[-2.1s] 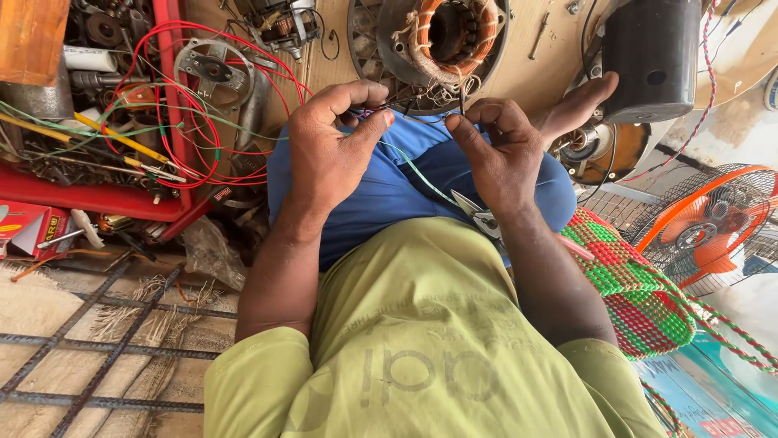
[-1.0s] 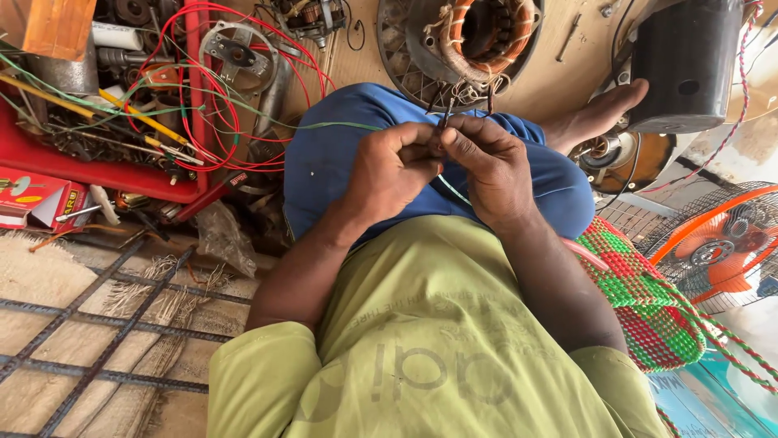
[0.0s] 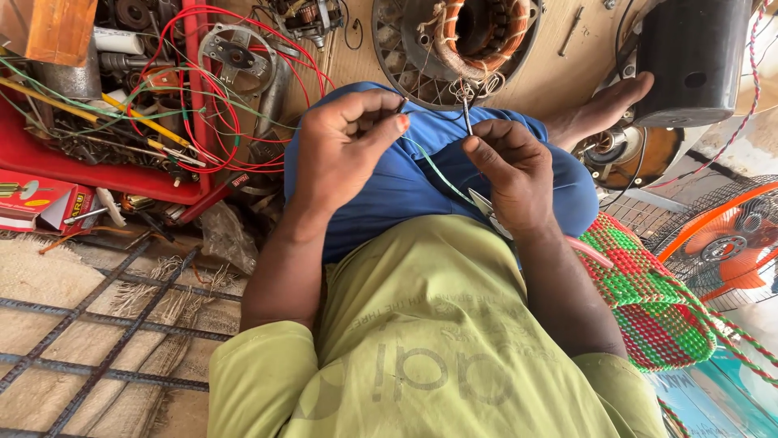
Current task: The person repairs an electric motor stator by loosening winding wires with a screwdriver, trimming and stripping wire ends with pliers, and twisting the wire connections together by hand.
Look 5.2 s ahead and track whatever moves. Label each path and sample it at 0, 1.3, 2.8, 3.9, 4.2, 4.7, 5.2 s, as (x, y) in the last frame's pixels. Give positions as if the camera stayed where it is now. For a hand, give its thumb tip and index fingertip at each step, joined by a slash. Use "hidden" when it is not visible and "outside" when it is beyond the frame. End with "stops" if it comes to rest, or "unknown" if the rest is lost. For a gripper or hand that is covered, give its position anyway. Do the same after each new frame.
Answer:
left hand: (403, 119)/(401, 101) (414, 118)/(422, 107) (447, 125)/(458, 106) (451, 125)/(459, 114) (458, 128)/(460, 121) (459, 130)/(467, 119) (459, 123)/(465, 112)
right hand: (472, 143)/(476, 132) (448, 134)/(447, 137) (450, 170)/(453, 160) (470, 155)/(474, 151) (468, 151)/(473, 147) (473, 154)/(482, 141) (474, 155)/(478, 150)

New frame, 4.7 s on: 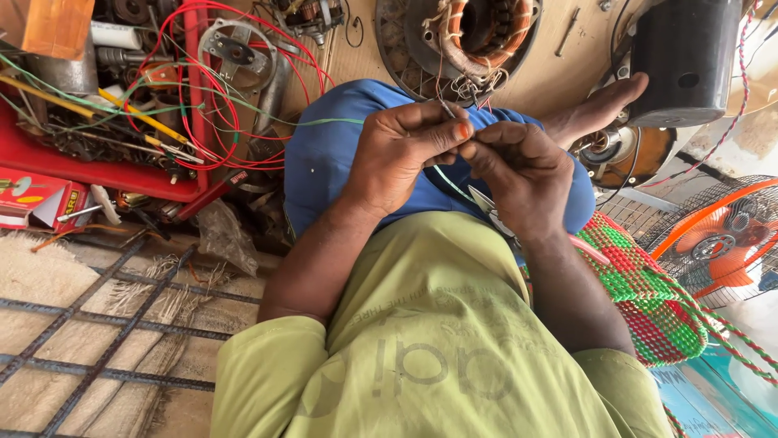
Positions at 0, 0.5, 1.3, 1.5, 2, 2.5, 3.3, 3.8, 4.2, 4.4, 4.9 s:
red-handled pliers: (576, 245) (576, 245) (576, 245) (576, 245) (576, 245) (576, 245) (576, 245) (576, 245) (576, 245) (576, 245) (562, 226)
black-sleeved stator lead wire with yellow end: (453, 117) (456, 117) (452, 125) (439, 128) (430, 130) (425, 136) (417, 140) (369, 152) (327, 174) (318, 178) (403, 92)
left hand: (458, 128)/(465, 116) (457, 121)/(463, 110) (456, 139)/(463, 130) (447, 143)/(456, 131) (433, 144)/(443, 129) (429, 156)/(425, 142) (412, 163)/(421, 152) (379, 156)/(384, 150) (324, 177)/(327, 168) (313, 182)/(312, 171) (394, 102)/(401, 95)
right hand: (471, 151)/(480, 138) (472, 153)/(476, 147) (463, 158)/(484, 137) (475, 146)/(472, 126) (435, 100)/(432, 118) (438, 97)/(425, 118) (460, 100)/(444, 109) (397, 140)/(387, 139) (397, 184)/(394, 167) (491, 190)/(494, 183) (554, 245)/(562, 233)

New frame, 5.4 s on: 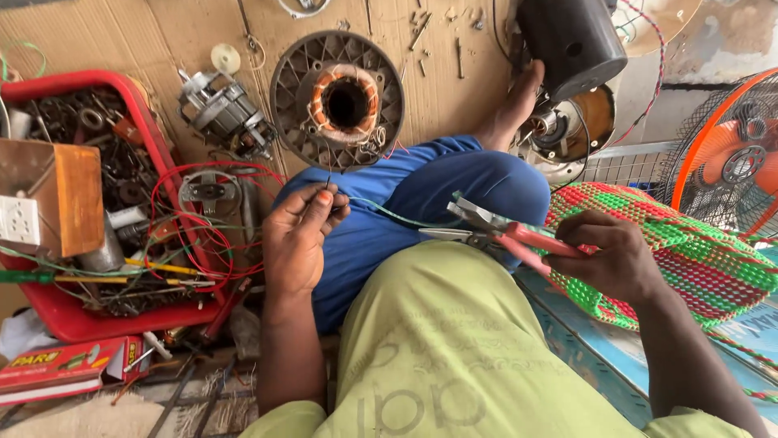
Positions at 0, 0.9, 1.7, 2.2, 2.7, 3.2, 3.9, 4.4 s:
red-handled pliers: (511, 234) (484, 170) (360, 208) (361, 210) (364, 214) (359, 215) stops
black-sleeved stator lead wire with yellow end: (328, 185) (306, 187) (306, 186) (305, 186) (301, 184) (307, 182) (305, 183) (302, 186)
left hand: (323, 197)/(332, 189) (307, 200)/(312, 190) (302, 196)/(312, 190) (300, 196)/(313, 193) (299, 195)/(310, 192) (305, 198)/(313, 193) (304, 198)/(313, 194) (302, 198)/(306, 208)
right hand: (552, 265)/(557, 247) (497, 211)/(487, 200) (426, 253)/(407, 245) (429, 251)/(411, 248) (427, 246)/(418, 249) (433, 249)/(410, 246) (430, 245)/(410, 243) (422, 243)/(416, 246)

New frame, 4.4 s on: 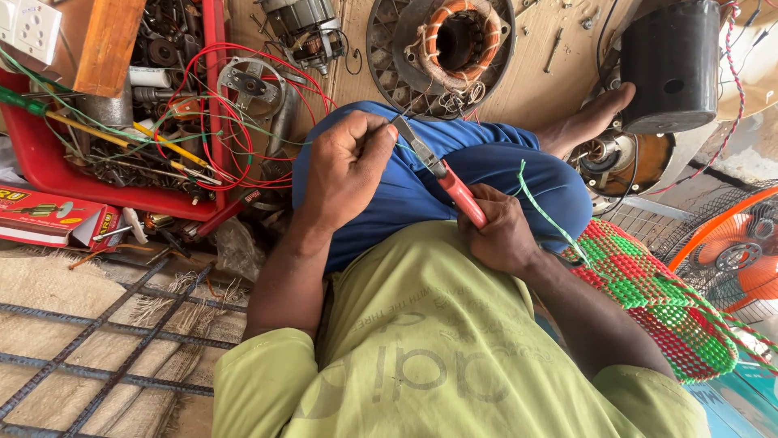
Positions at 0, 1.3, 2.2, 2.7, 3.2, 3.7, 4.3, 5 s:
red-handled pliers: (442, 174) (481, 190) (458, 186) (457, 187) (458, 182) (459, 183) (462, 185) (452, 170)
black-sleeved stator lead wire with yellow end: (395, 119) (384, 137) (397, 134) (399, 132) (399, 131) (402, 131) (404, 130) (400, 114)
left hand: (391, 132)/(389, 145) (368, 144)/(383, 153) (390, 149)/(394, 145) (390, 147)/(396, 145) (388, 144)/(394, 138) (392, 146)/(399, 139) (393, 136)/(405, 137) (385, 117)/(393, 115)
right hand: (470, 226)/(466, 227) (513, 253)/(494, 236) (495, 241)/(476, 230) (495, 244)/(469, 227) (492, 245)/(467, 227) (492, 239)/(475, 232) (488, 242)/(480, 239) (465, 246)/(469, 242)

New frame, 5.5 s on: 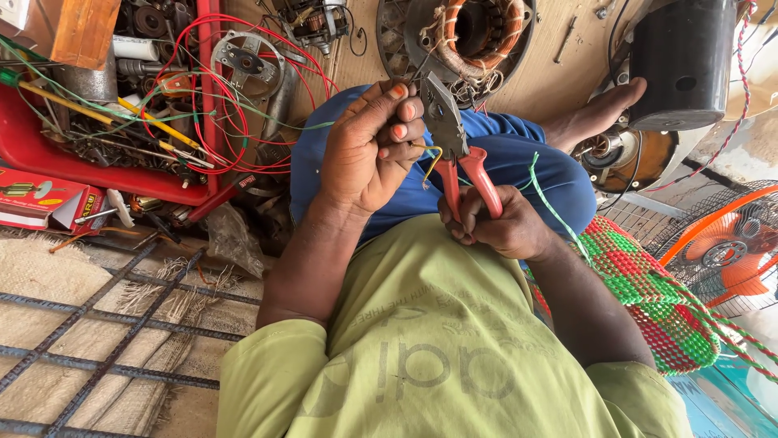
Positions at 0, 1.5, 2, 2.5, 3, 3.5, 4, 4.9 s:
red-handled pliers: (458, 152) (465, 156) (469, 161) (462, 164) (476, 152) (472, 159) (469, 158) (489, 143)
black-sleeved stator lead wire with yellow end: (412, 85) (410, 98) (411, 104) (408, 101) (412, 91) (417, 99) (412, 97) (426, 83)
left hand: (392, 90)/(403, 92) (402, 106)/(407, 103) (397, 105)/(406, 114) (389, 102)/(402, 112) (392, 97)/(407, 101) (398, 101)/(412, 107) (396, 98)/(410, 109) (409, 89)/(418, 99)
right hand: (465, 238)/(473, 234) (487, 224)/(470, 210) (493, 218)/(478, 213) (480, 224)/(470, 221) (490, 230)/(474, 214) (493, 227)/(477, 210) (493, 211)/(478, 206) (495, 226)/(483, 213)

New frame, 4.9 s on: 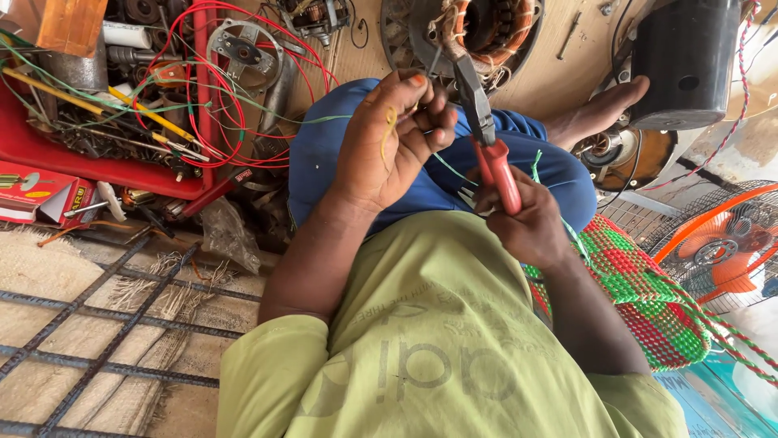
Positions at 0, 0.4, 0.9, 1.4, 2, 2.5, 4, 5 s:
red-handled pliers: (487, 140) (475, 157) (475, 156) (471, 150) (486, 136) (480, 152) (537, 248) (533, 242)
black-sleeved stator lead wire with yellow end: (427, 78) (424, 87) (424, 90) (420, 81) (421, 72) (415, 78) (424, 122) (417, 121)
left hand: (410, 84)/(419, 94) (404, 89)/(415, 105) (408, 89)/(412, 105) (404, 83)/(412, 91) (406, 77)/(418, 84) (401, 81)/(409, 85) (422, 134)/(425, 122) (417, 128)/(418, 113)
right hand: (493, 224)/(482, 211) (496, 231)/(480, 216) (499, 220)/(482, 204) (491, 205)/(477, 200) (487, 212)/(479, 208) (496, 233)/(479, 217) (557, 304)/(549, 290) (563, 179)/(559, 166)

